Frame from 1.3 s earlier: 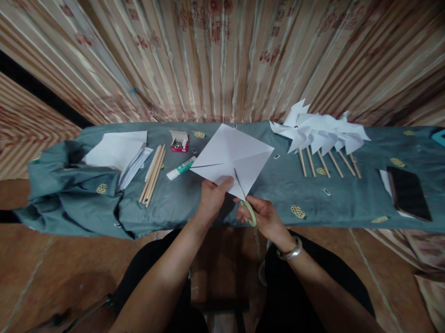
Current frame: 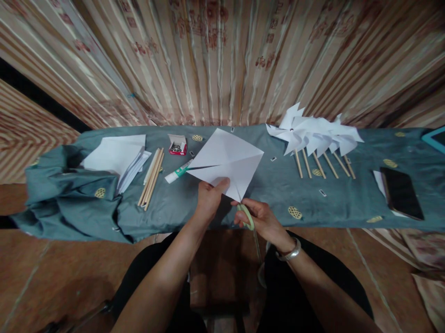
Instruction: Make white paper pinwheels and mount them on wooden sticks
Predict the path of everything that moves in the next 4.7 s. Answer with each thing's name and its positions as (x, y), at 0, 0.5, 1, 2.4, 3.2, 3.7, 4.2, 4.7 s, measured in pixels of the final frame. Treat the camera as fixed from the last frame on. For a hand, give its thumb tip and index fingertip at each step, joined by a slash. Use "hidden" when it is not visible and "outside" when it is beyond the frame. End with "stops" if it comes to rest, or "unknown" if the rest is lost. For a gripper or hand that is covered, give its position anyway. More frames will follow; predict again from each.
white paper square: (226, 164) (226, 164) (246, 184) (223, 153) (229, 156) (228, 157) stops
green-handled scissors: (241, 204) (289, 187) (283, 182) (250, 205) stops
left hand: (230, 179)/(228, 176) (218, 180)/(218, 177) (237, 195)/(237, 194) (228, 170)/(221, 165) (232, 174)/(226, 167) stops
right hand: (233, 214)/(230, 208) (288, 194)/(275, 192) (267, 193)/(268, 187) (249, 216)/(238, 210) (247, 215)/(238, 212) (246, 218)/(239, 212) (245, 220)/(239, 212) (244, 222)/(241, 211)

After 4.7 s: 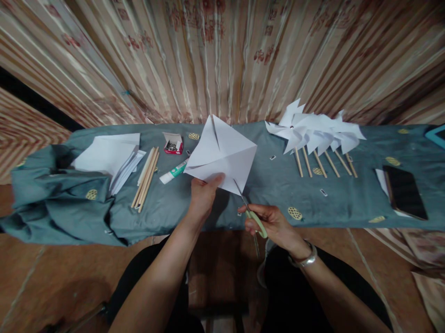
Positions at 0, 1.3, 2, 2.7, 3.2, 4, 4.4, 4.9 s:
white paper square: (222, 157) (230, 162) (232, 165) (235, 166) (236, 167) (236, 167) (236, 168) (224, 163)
green-handled scissors: (248, 208) (249, 206) (251, 206) (252, 205) (252, 205) (252, 204) (251, 205) (264, 212)
left hand: (226, 174)/(220, 168) (233, 181)/(228, 172) (235, 183)/(230, 175) (237, 186)/(232, 178) (239, 186)/(233, 178) (239, 187)/(234, 179) (238, 187)/(235, 180) (227, 179)/(222, 171)
right hand: (242, 225)/(239, 213) (243, 222)/(239, 210) (243, 220)/(245, 214) (243, 218)/(243, 210) (243, 217)/(242, 207) (242, 216)/(244, 210) (243, 216)/(244, 214) (268, 227)/(257, 224)

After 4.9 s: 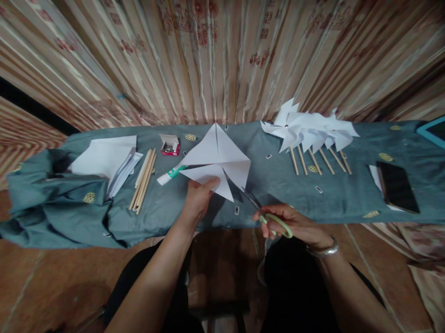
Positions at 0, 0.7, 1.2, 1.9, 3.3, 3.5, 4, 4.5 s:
white paper square: (219, 163) (235, 181) (232, 182) (233, 177) (206, 157) (212, 157) (216, 158) (216, 158)
green-handled scissors: (260, 210) (272, 178) (263, 182) (263, 180) (241, 208) stops
left hand: (223, 178)/(218, 171) (231, 198)/(234, 189) (226, 196)/(232, 190) (209, 170)/(225, 172) (218, 174)/(211, 166) (221, 176)/(215, 170) (225, 178)/(220, 172) (225, 179)/(219, 172)
right hand: (263, 224)/(254, 222) (261, 188)/(261, 179) (253, 196)/(254, 185) (251, 189)/(259, 190) (235, 216)/(231, 215) (231, 219)/(231, 220) stops

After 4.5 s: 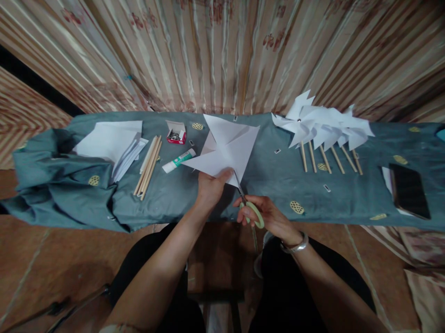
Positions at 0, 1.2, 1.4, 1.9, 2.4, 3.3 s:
white paper square: (225, 148) (222, 149) (222, 149) (223, 149) (229, 155) (231, 158)
left hand: (233, 169)/(226, 163) (229, 170)/(224, 164) (230, 169)/(224, 163) (229, 170)/(225, 167) (233, 175)/(230, 170) (237, 178)/(234, 176)

